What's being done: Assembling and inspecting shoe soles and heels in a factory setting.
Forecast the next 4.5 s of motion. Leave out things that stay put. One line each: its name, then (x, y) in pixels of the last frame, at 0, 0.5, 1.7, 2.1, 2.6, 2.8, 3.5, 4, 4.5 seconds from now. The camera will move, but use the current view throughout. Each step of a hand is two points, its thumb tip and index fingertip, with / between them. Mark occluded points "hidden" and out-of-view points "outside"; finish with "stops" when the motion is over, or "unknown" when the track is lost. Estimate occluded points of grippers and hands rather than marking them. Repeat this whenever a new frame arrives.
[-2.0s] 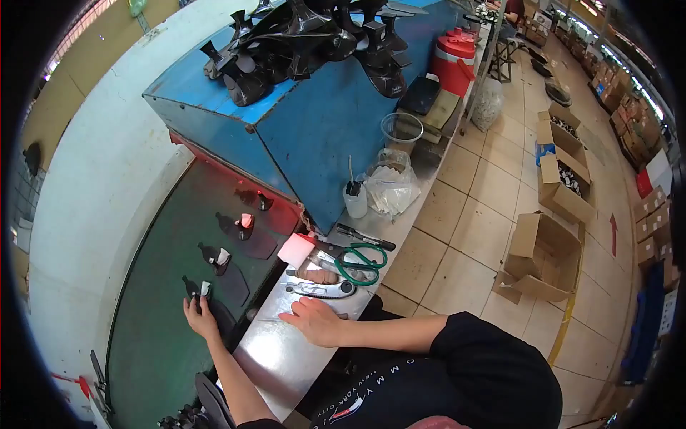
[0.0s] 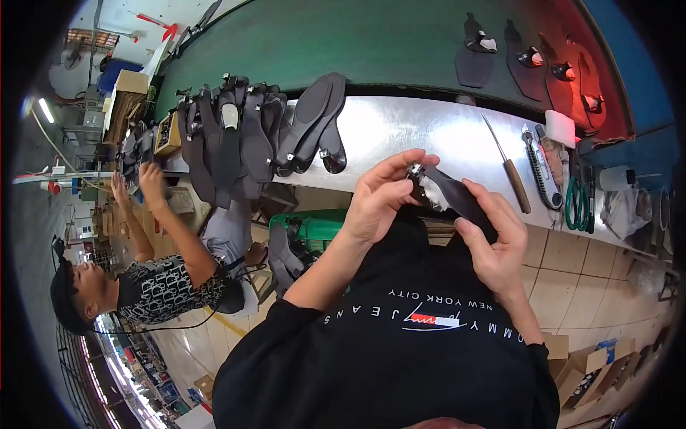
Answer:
black shoe sole: (463, 202) (457, 211) (442, 224) (455, 220) (448, 208) (445, 206) (444, 207) (436, 223) (438, 225)
glossy black heel: (424, 187) (419, 187) (430, 205) (433, 200) (433, 198) (428, 196) (423, 195) (421, 215) (418, 216)
left hand: (407, 180)/(421, 161) (415, 191)/(422, 163) (412, 220)/(429, 193) (416, 206)/(436, 177) (422, 210)/(436, 177) (422, 204)/(431, 174) (415, 185)/(432, 163) (421, 202)/(438, 196) (431, 207)/(437, 206)
right hand: (460, 226)/(467, 185) (457, 230)/(462, 190) (453, 231)/(456, 199) (455, 223)/(456, 201) (451, 224)/(447, 212) (448, 231)/(445, 211) (444, 228)/(447, 212) (448, 220)/(462, 216) (447, 223)/(455, 212)

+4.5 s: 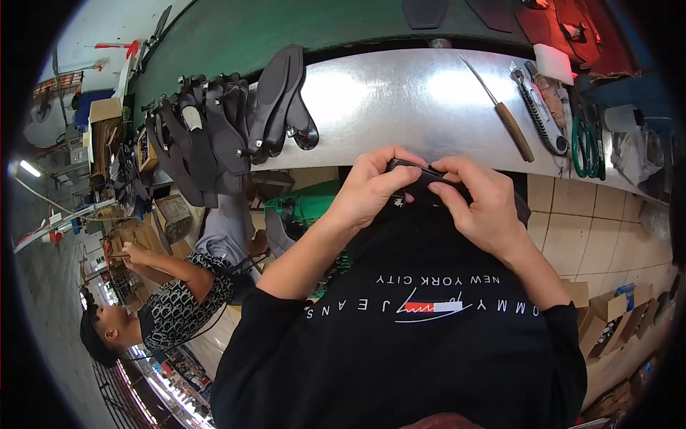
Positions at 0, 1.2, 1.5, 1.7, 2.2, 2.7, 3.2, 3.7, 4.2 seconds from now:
black shoe sole: (434, 184) (443, 87) (461, 96) (471, 114) (453, 131) (461, 142) (362, 59) (364, 59) (343, 67)
glossy black heel: (403, 182) (390, 165) (404, 174) (394, 171) (368, 160) (359, 157) (392, 161) (395, 150) (401, 159)
wooden-handled knife: (499, 108) (420, 178) (435, 167) (440, 172) (442, 177) (404, 197) (416, 170) (411, 188) (412, 176)
left hand: (417, 169)/(424, 167) (382, 133)/(403, 135) (394, 136)/(407, 146) (385, 128)/(405, 140) (311, 133)/(383, 143) (287, 125)/(371, 137) (360, 108)/(372, 136) (348, 99)/(380, 117) (354, 105)/(384, 128)
right hand: (438, 185)/(445, 172) (436, 190)/(426, 144) (441, 179)/(430, 147) (440, 180)/(426, 152) (444, 173)/(430, 187) (422, 201)/(409, 199) (424, 177)/(424, 174) (415, 200)/(408, 177) (415, 182)/(410, 131)

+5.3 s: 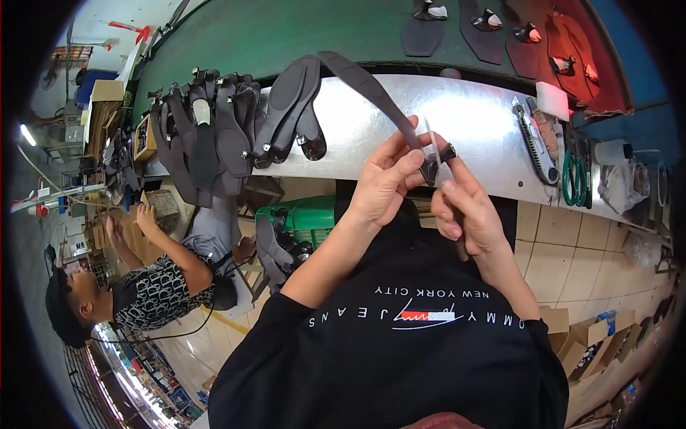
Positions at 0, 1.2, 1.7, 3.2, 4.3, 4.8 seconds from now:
black shoe sole: (375, 94) (297, 98) stops
glossy black heel: (435, 163) (289, 157) stops
black shoe sole: (422, 32) (422, 32) (422, 32) (446, 193) (440, 204) (441, 210)
glossy black heel: (430, 12) (430, 12) (421, 13) (395, 178) (406, 185) (413, 194)
wooden-handled knife: (446, 184) (494, 126) (501, 128) (510, 145) stops
left hand: (417, 152)/(415, 120) (351, 61)/(330, 41) (421, 18)/(406, 15) (392, 188)/(395, 157) (396, 201)/(405, 169) (389, 206)/(411, 180)
right hand: (447, 182)/(434, 147) (494, 145)/(490, 121) (504, 146)/(499, 124) (446, 221)/(451, 177) (444, 221)/(440, 184) (436, 221)/(436, 187)

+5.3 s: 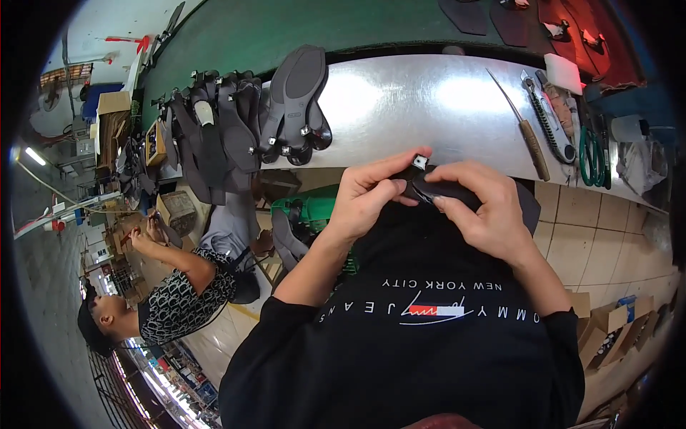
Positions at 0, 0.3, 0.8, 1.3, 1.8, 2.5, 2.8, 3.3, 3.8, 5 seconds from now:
black shoe sole: (456, 191) (453, 184) (450, 186) (448, 183) (442, 193) (443, 197) (434, 194) (413, 100) (440, 88) (477, 145)
glossy black heel: (416, 176) (419, 173) (420, 172) (411, 175) (413, 189) (409, 196) (402, 196) (376, 165) (399, 175) (384, 170)
wooden-handled knife: (522, 123) (522, 123) (522, 123) (522, 123) (522, 123) (522, 123) (522, 123) (506, 124) (428, 183) (412, 190)
left hand: (400, 185)/(419, 151) (409, 185)/(424, 151) (414, 178)/(425, 152) (406, 164)/(425, 143) (411, 162)/(429, 170) (417, 186)/(426, 182) (410, 180)/(419, 175) (367, 142)/(386, 136) (388, 134)/(404, 140) (303, 144)/(378, 156)
right hand: (447, 200)/(442, 173) (445, 203)/(438, 189) (439, 206)/(441, 190) (442, 206)/(441, 190) (442, 191)/(452, 189) (440, 197)/(451, 191) (438, 187)/(444, 183) (510, 126)/(511, 108) (433, 186)/(425, 147) (419, 199)/(415, 192)

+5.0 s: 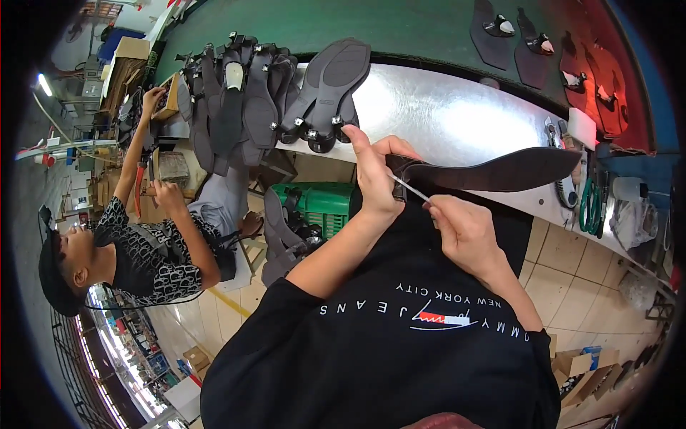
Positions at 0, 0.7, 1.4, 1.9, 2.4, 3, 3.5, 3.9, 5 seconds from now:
black shoe sole: (493, 174) (400, 82) (447, 123) (304, 83) stops
glossy black heel: (398, 177) (415, 184) (444, 191) (326, 135) stops
black shoe sole: (491, 42) (491, 42) (491, 42) (491, 42) (491, 42) outside (557, 186) (479, 197) (467, 208)
glossy black heel: (498, 27) (498, 27) (498, 27) (498, 27) (498, 27) (491, 11) (465, 169) (436, 174) (440, 183)
wooden-handled knife: (431, 202) (430, 204) (476, 167) (505, 141) (524, 149) (531, 161) stops
left hand: (341, 132)/(406, 162) (398, 120)/(409, 151) (443, 170)/(453, 168) (264, 90)/(244, 82) (487, 29)/(473, 11) (507, 21)/(502, 7) (458, 173)/(469, 149) (430, 176)/(439, 149) (429, 199)/(444, 168)
right hand: (435, 211)/(434, 204) (431, 212)/(441, 216) (441, 194)/(444, 169) (508, 160)/(501, 136) (523, 156)/(524, 142) (542, 165)/(546, 151) (553, 195)/(559, 171) (474, 223)/(491, 175) (474, 227)/(481, 188)

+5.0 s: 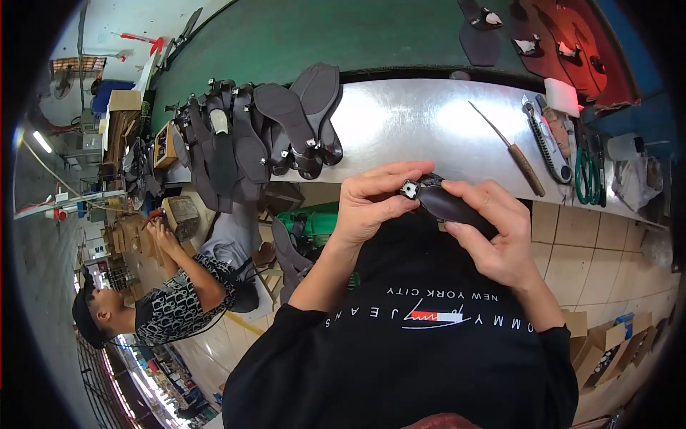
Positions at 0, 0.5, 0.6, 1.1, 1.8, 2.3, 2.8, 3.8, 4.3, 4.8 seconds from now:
black shoe sole: (452, 207) (452, 216) (452, 215) (454, 205) (450, 205) (444, 203) (439, 214) (413, 123) (436, 125) (456, 123)
glossy black heel: (419, 188) (425, 203) (426, 202) (427, 195) (424, 191) (415, 197) (416, 211) (342, 177) (390, 195) (405, 202)
wooden-handled knife: (510, 148) (510, 148) (510, 148) (510, 148) (510, 148) (510, 148) (510, 148) (510, 148) (448, 187) (443, 183)
left hand: (411, 205)/(418, 174) (406, 216)/(427, 192) (409, 214)/(429, 189) (415, 201)/(432, 171) (418, 198)/(430, 172) (408, 179)/(421, 157) (413, 194)/(432, 192) (345, 162)/(350, 146) (385, 161)/(398, 163) (400, 164)/(408, 173)
right hand: (456, 225)/(453, 186) (451, 227)/(450, 192) (451, 226)/(450, 192) (451, 215)/(446, 204) (440, 228)/(442, 211) (442, 223)/(441, 208) (443, 213)/(456, 210) (503, 132)/(512, 110) (464, 197)/(455, 167) (447, 196)/(435, 175)

